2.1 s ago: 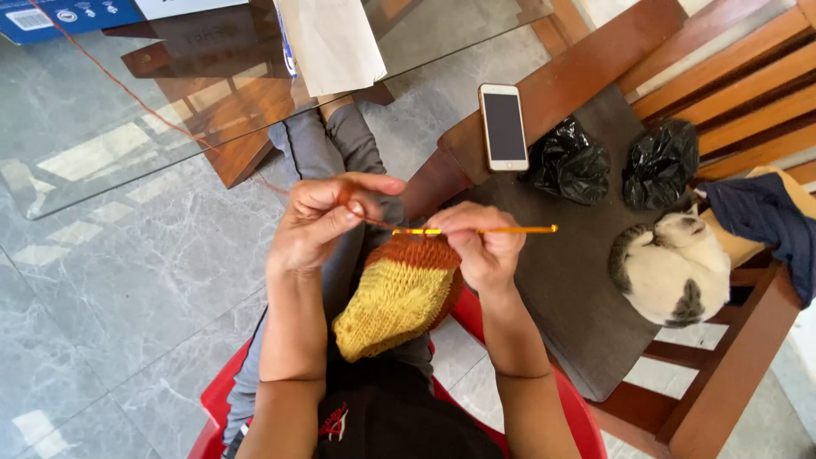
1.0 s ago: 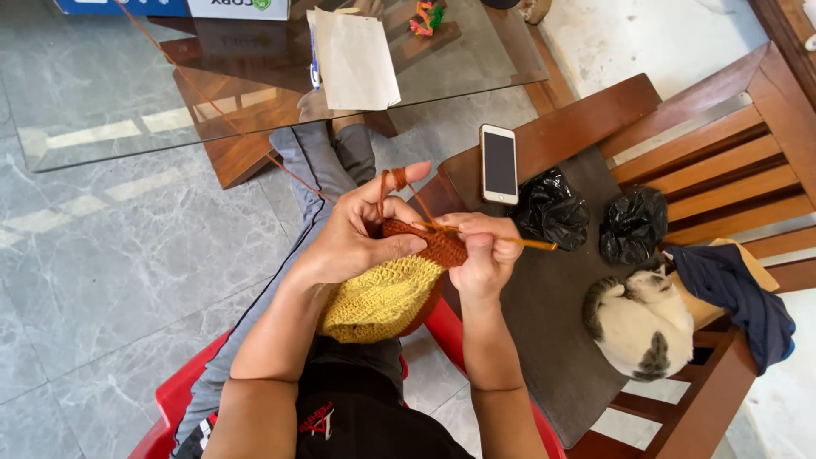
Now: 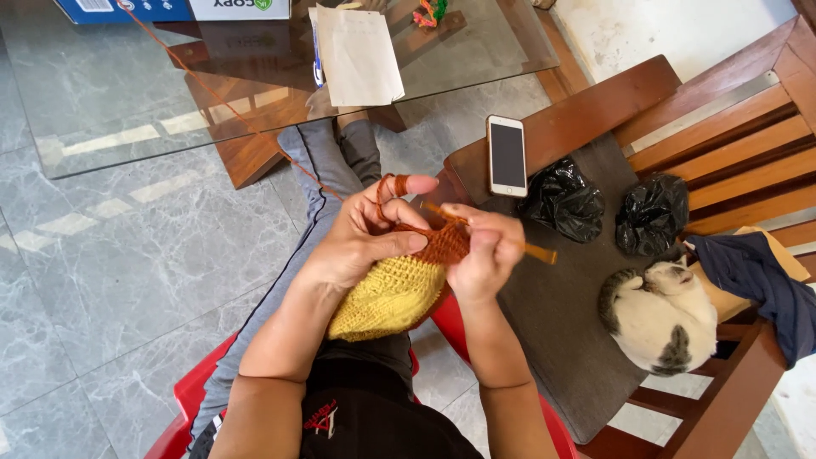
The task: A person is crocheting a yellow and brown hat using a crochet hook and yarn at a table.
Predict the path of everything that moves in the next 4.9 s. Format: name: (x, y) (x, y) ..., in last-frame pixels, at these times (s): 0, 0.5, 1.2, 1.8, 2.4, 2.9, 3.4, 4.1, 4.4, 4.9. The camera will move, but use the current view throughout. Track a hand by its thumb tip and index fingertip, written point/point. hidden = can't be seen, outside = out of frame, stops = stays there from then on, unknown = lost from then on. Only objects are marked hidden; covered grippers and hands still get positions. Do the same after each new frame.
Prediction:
orange-gold crochet hook: (490, 232) (503, 230) (497, 263) (483, 236) (485, 237) (499, 245) (490, 244) (489, 252) (501, 240) (509, 243)
left hand: (429, 244)/(428, 181) (418, 237)/(417, 185) (412, 238)/(404, 208) (419, 232)/(423, 204) (382, 206)/(413, 214) (414, 221)/(395, 208) (444, 250)/(400, 147) (415, 245)/(406, 168) (423, 244)/(418, 191) (407, 219)/(401, 217)
right hand: (495, 237)/(470, 224) (503, 220)/(481, 224) (493, 263)/(477, 254) (460, 231)/(452, 228) (468, 234)/(459, 234) (489, 244)/(476, 247) (461, 235)/(466, 230) (483, 257)/(469, 248) (513, 244)/(491, 240) (508, 244)/(491, 241)

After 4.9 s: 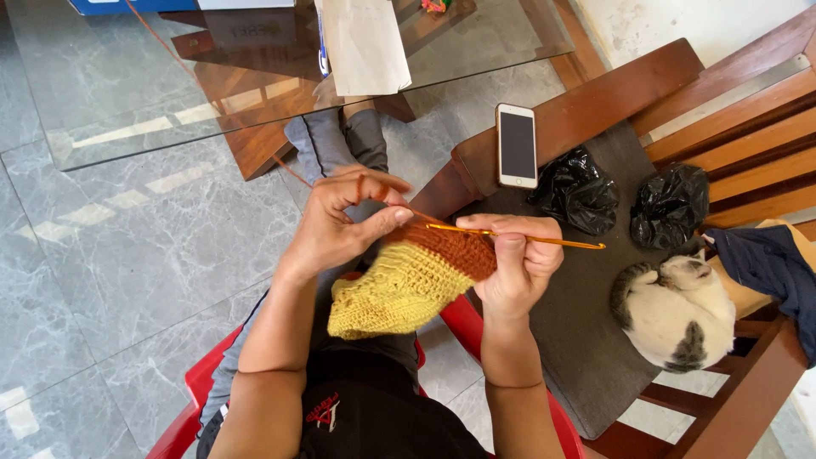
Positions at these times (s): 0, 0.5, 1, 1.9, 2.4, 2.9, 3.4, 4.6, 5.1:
yellow and brown crocheted hat: (408, 280) (404, 284) (392, 284) (401, 281) (408, 286) (393, 282) (394, 285) (381, 281) (390, 283)
orange-gold crochet hook: (515, 236) (506, 240) (476, 248) (506, 223) (515, 232) (458, 224) (508, 214) (496, 264) (482, 238)
left hand: (409, 211)/(403, 208) (385, 246)/(419, 155) (419, 239)/(417, 161) (421, 226)/(421, 201) (378, 221)/(368, 259) (431, 234)/(412, 145) (429, 239)/(435, 180) (413, 229)/(400, 200) (438, 232)/(400, 138)
right hand: (514, 237)/(497, 233) (505, 243)/(488, 235) (459, 254)/(460, 238) (504, 220)/(490, 219) (516, 232)/(500, 233) (443, 217)/(446, 220) (521, 215)/(509, 213) (485, 247)/(486, 259) (466, 233)/(466, 232)

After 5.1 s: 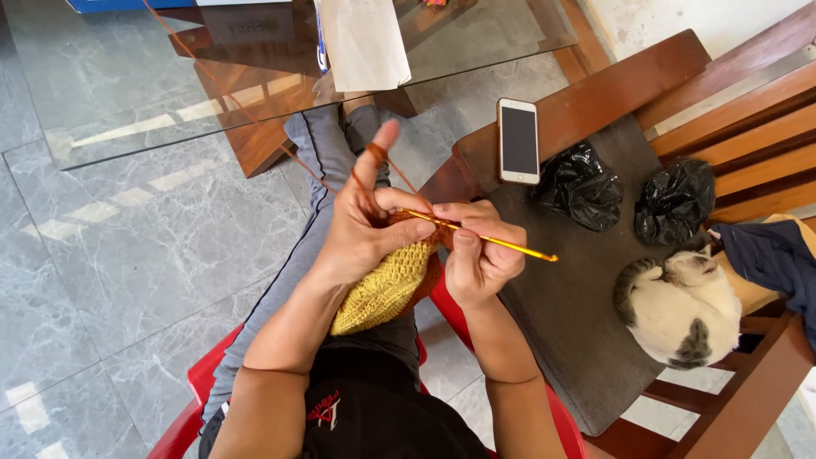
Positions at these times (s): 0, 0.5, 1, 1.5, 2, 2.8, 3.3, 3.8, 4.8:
yellow and brown crocheted hat: (388, 280) (387, 283) (372, 282) (378, 284) (383, 287) (377, 287) (371, 287) (370, 289) (378, 287)
orange-gold crochet hook: (481, 235) (439, 233) (478, 259) (479, 234) (450, 215) (473, 211) (483, 219) (484, 243) (483, 219)
left hand: (436, 228)/(397, 133) (433, 226)/(365, 131) (402, 225)/(372, 128) (420, 233)/(389, 138) (422, 219)/(362, 123) (414, 215)/(366, 112) (402, 221)/(377, 120) (394, 226)/(392, 140) (432, 231)/(410, 142)
right hand: (464, 229)/(464, 229) (429, 227)/(430, 233) (476, 262)/(478, 253) (482, 235)/(480, 228) (443, 218)/(452, 211) (479, 214)/(479, 211) (493, 223)/(492, 217) (489, 245)/(477, 242) (478, 221)/(476, 219)

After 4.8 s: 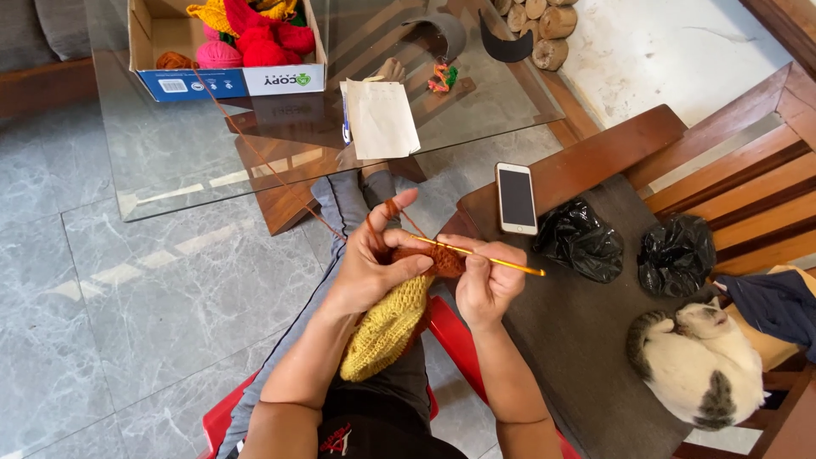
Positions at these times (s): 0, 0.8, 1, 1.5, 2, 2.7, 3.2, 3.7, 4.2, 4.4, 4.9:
yellow and brown crocheted hat: (389, 316) (380, 318) (377, 321) (394, 318) (426, 322) (398, 312) (394, 323) (393, 329) (398, 313) (397, 312) (405, 310)
orange-gold crochet hook: (479, 255) (470, 269) (479, 271) (477, 249) (525, 266) (474, 269) (479, 254) (477, 259) (471, 263) (452, 267) (483, 249)
left hand: (436, 267)/(416, 193) (404, 260)/(398, 196) (399, 265)/(408, 211) (421, 275)/(421, 211) (398, 248)/(401, 278) (413, 284)/(399, 187) (420, 300)/(415, 197) (411, 304)/(436, 217) (440, 289)/(397, 181) (429, 277)/(397, 183) (422, 275)/(418, 205)
right hand: (474, 256)/(473, 256) (470, 272)/(471, 270) (483, 273)/(483, 270) (481, 246)/(481, 244) (537, 262)/(535, 261) (473, 263)/(482, 265) (485, 252)/(486, 250) (490, 255)/(489, 250) (468, 262)/(472, 262) (443, 264)/(443, 272) (492, 246)/(489, 244)

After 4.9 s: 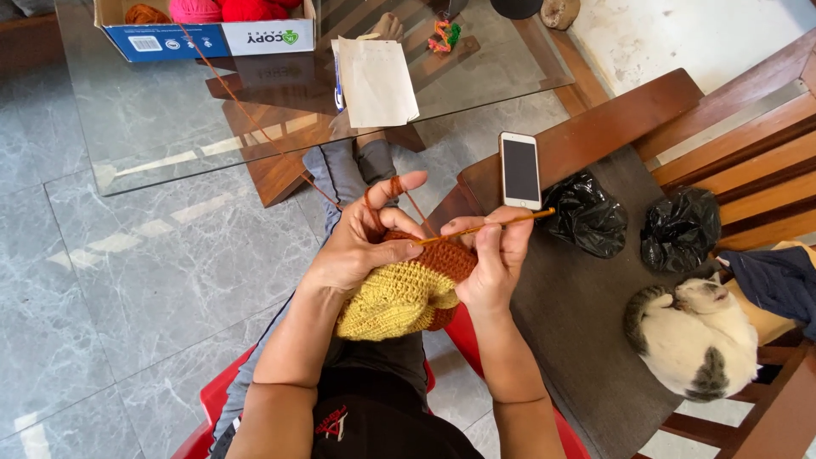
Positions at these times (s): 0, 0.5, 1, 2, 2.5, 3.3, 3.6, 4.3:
orange-gold crochet hook: (487, 227) (492, 236) (446, 246) (419, 222) (491, 240) (496, 243) (501, 240) (432, 253)
left hand: (421, 254)/(417, 178) (417, 242)/(407, 175) (417, 237)/(402, 169) (422, 235)/(393, 161) (417, 240)/(412, 198) (422, 211)/(426, 223) (351, 247)/(415, 204) (432, 261)/(388, 159)
right hand: (497, 224)/(494, 221) (497, 232)/(496, 236) (441, 249)/(451, 251) (425, 237)/(431, 241) (496, 235)/(500, 236) (507, 242)/(505, 238) (511, 239)/(509, 236) (426, 257)/(431, 263)

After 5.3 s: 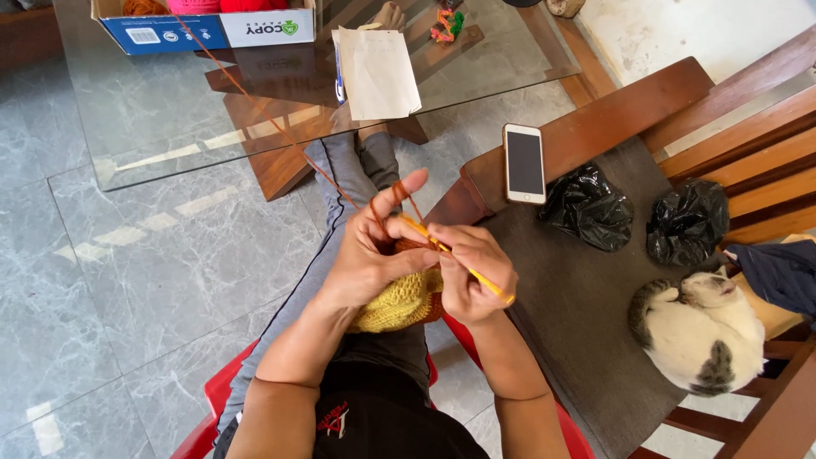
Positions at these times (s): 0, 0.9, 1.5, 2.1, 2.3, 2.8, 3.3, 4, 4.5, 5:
yellow and brown crocheted hat: (402, 293) (392, 290) (397, 277) (366, 257) (369, 258) (382, 248) (370, 247) (367, 244) stops
orange-gold crochet hook: (456, 258) (490, 252) (479, 203) (441, 203) (450, 190) (467, 203) (460, 233) (476, 210) (489, 216) (457, 244)
left hand: (441, 262)/(423, 177) (405, 261)/(410, 221) (420, 238)/(439, 179) (400, 250)/(414, 189) (406, 224)/(420, 189) (365, 219)/(363, 224) (428, 234)/(399, 141) (429, 232)/(420, 160) (419, 228)/(421, 170) (419, 215)/(415, 159)
right hand: (440, 248)/(454, 249) (499, 253)/(504, 248) (459, 200)/(467, 198) (431, 198)/(434, 196) (448, 185)/(451, 184) (470, 198)/(476, 193) (448, 229)/(455, 234) (475, 207)/(489, 211) (493, 212)/(499, 213) (441, 230)/(450, 244)

